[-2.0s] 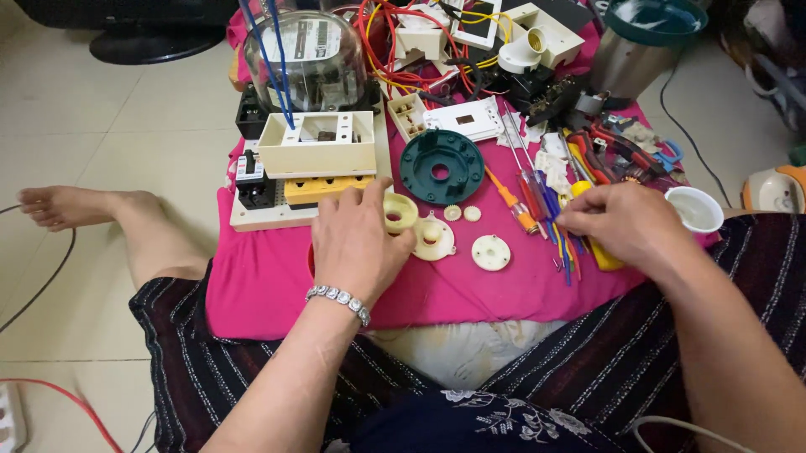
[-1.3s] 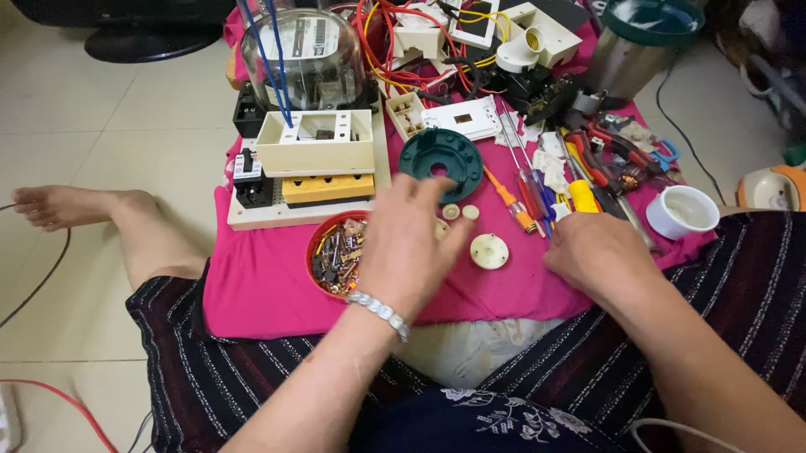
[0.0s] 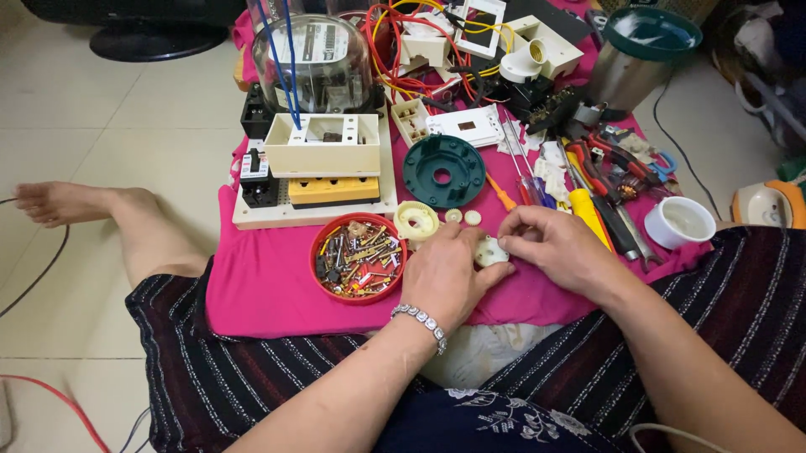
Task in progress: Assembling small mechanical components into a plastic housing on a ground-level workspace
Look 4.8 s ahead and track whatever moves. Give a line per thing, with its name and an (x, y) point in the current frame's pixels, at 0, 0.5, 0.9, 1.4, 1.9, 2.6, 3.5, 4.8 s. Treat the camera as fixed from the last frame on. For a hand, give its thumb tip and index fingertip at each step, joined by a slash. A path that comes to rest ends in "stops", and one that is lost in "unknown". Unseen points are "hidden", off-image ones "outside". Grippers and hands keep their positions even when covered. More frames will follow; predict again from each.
right hand: (506, 249)/(503, 245) (576, 254)/(569, 257) (582, 264)/(572, 265) (571, 274)/(576, 277) (561, 249)/(557, 249) (523, 259)/(514, 240) (520, 252)/(517, 238) (569, 262)/(563, 255)

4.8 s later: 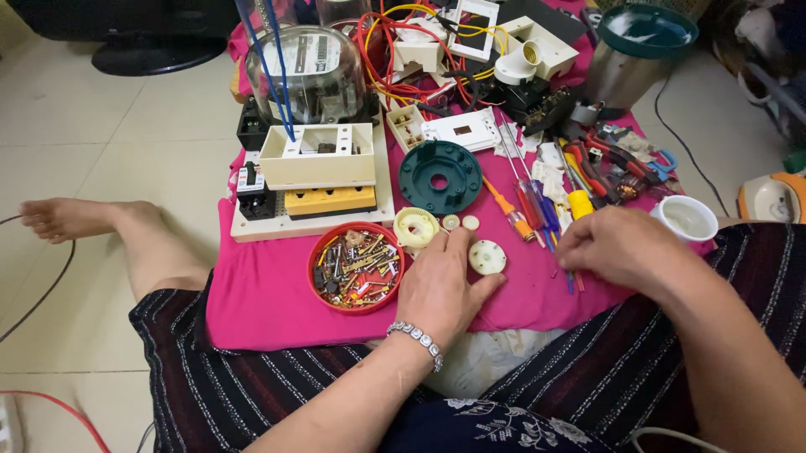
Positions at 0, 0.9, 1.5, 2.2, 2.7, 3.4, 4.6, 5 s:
small cream plastic gear: (470, 223) (470, 223) (470, 223) (470, 223) (470, 223) (470, 223) (485, 218) (496, 239)
right hand: (568, 266)/(562, 260) (535, 250)/(517, 245) (506, 259)/(500, 256) (509, 255)/(503, 251) (509, 256)/(502, 251) (509, 259)/(508, 256) (492, 224)/(493, 211) (498, 235)/(497, 230)

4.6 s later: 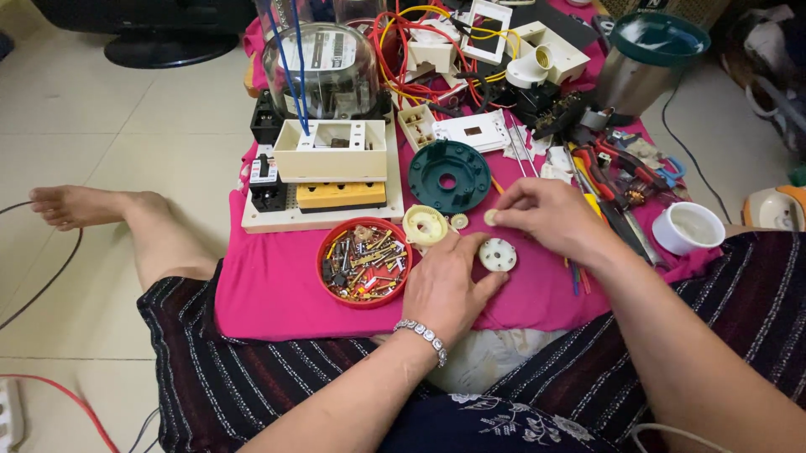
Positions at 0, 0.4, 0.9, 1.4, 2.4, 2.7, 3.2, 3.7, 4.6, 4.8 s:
small cream plastic gear: (491, 218) (502, 239) (499, 241) stops
small cream plastic gear: (460, 221) (460, 221) (460, 221) (460, 221) (501, 210) (513, 256) stops
right hand: (498, 224)/(499, 211) (503, 235)/(503, 230) (503, 235)/(502, 233) (499, 239)/(501, 234) (506, 211)/(512, 202) (520, 254)/(518, 246) (519, 253)/(519, 244) (521, 250)/(522, 246) (520, 253)/(521, 249) (521, 246)/(523, 246)

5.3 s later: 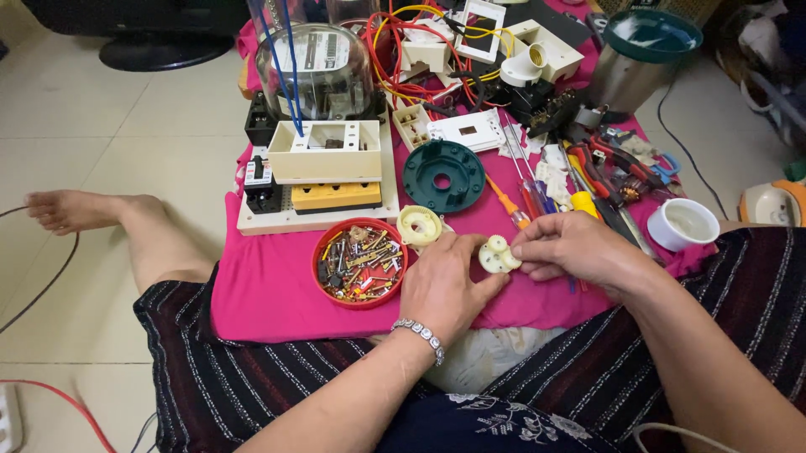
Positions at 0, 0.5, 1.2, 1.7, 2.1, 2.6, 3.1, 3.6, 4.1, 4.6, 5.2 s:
small cream plastic gear: (496, 243) (494, 243) (488, 245) (488, 245) (488, 245) (487, 251) (486, 256) stops
small cream plastic gear: (511, 258) (508, 258) (507, 253) (507, 253) (507, 253) (511, 252) (503, 245) stops
small cream plastic gear: hidden hidden hidden (442, 246) (477, 229) (536, 251) (521, 260) (507, 263) stops
left hand: (500, 279)/(481, 245) (501, 280)/(480, 246) (440, 255)/(426, 224) (421, 222)/(406, 219) (442, 253)/(422, 231) (494, 266)/(524, 228) (495, 276)/(491, 233) (509, 281)/(484, 246) (505, 279)/(482, 247) stops
right hand: (512, 254)/(515, 250) (520, 235)/(512, 250) (522, 220)/(517, 222) (448, 249)/(448, 245) (478, 238)/(480, 224) (545, 249)/(538, 251) (537, 258)/(526, 252) (517, 261)/(518, 253) (518, 263)/(520, 257) (522, 264)/(520, 260) (519, 243)/(507, 253)

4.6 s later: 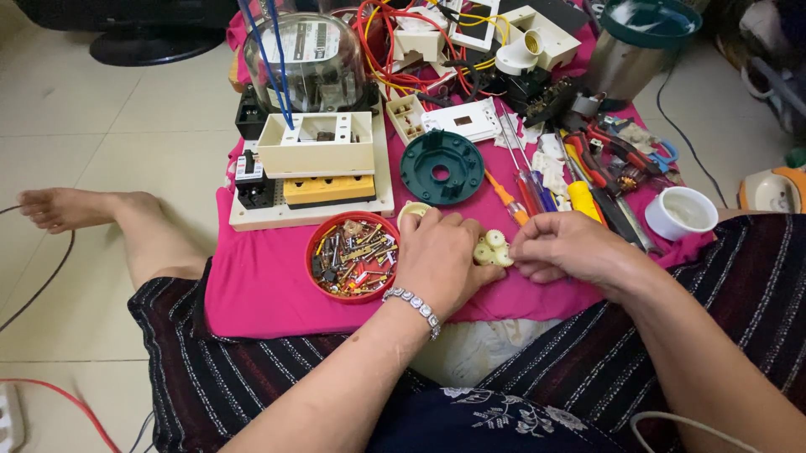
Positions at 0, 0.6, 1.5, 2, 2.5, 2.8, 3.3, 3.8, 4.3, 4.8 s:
white round gear carrier base: (491, 253) (490, 251) (498, 227) (482, 222) (402, 195) (395, 193) (484, 231) (480, 237) stops
cream plastic ring plate: (413, 216) (413, 216) (413, 216) (413, 216) (419, 226) (416, 228) (514, 182) (499, 213) (478, 229) (479, 227)
small cream plastic gear: (484, 253) (480, 250) (487, 225) (473, 220) (392, 195) (385, 193) hidden hidden hidden hidden
small cream plastic gear: (495, 238) (494, 237) (501, 212) (483, 203) (400, 178) (394, 176) (483, 213) hidden hidden hidden
small cream plastic gear: (504, 255) (502, 256) (507, 230) (489, 224) (408, 195) (403, 193) (492, 233) (486, 238) hidden hidden
left hand: (501, 272)/(478, 238) (495, 272)/(480, 234) (477, 206)/(481, 223) (466, 204)/(479, 211) (385, 176)/(397, 189) (376, 171)/(390, 186) (465, 212)/(477, 216) (469, 220)/(473, 220) (432, 203)/(470, 221) (434, 204)/(468, 221)
right hand: (518, 255)/(516, 252) (515, 235)/(503, 245) (513, 213)/(506, 220) (504, 205)/(497, 214) (424, 258)/(435, 247) (427, 259)/(428, 239) (522, 180)/(524, 174) (507, 205)/(502, 191) (492, 218)/(490, 209) (491, 215)/(490, 207)

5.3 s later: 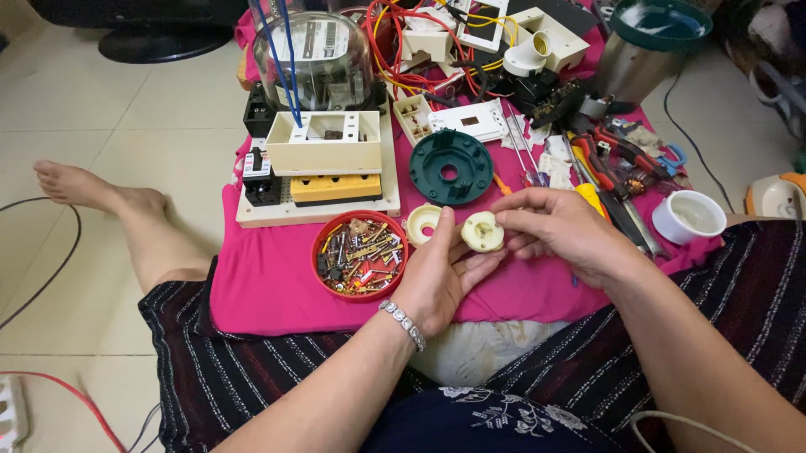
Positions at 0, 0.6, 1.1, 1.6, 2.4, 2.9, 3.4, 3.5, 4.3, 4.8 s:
left hand: (443, 202)/(475, 219) (445, 204)/(475, 222) (447, 203)/(477, 219) (463, 207)/(482, 220) (491, 230)/(489, 224) (488, 230)/(489, 224) (489, 231)/(488, 223) (492, 234)/(488, 224) stops

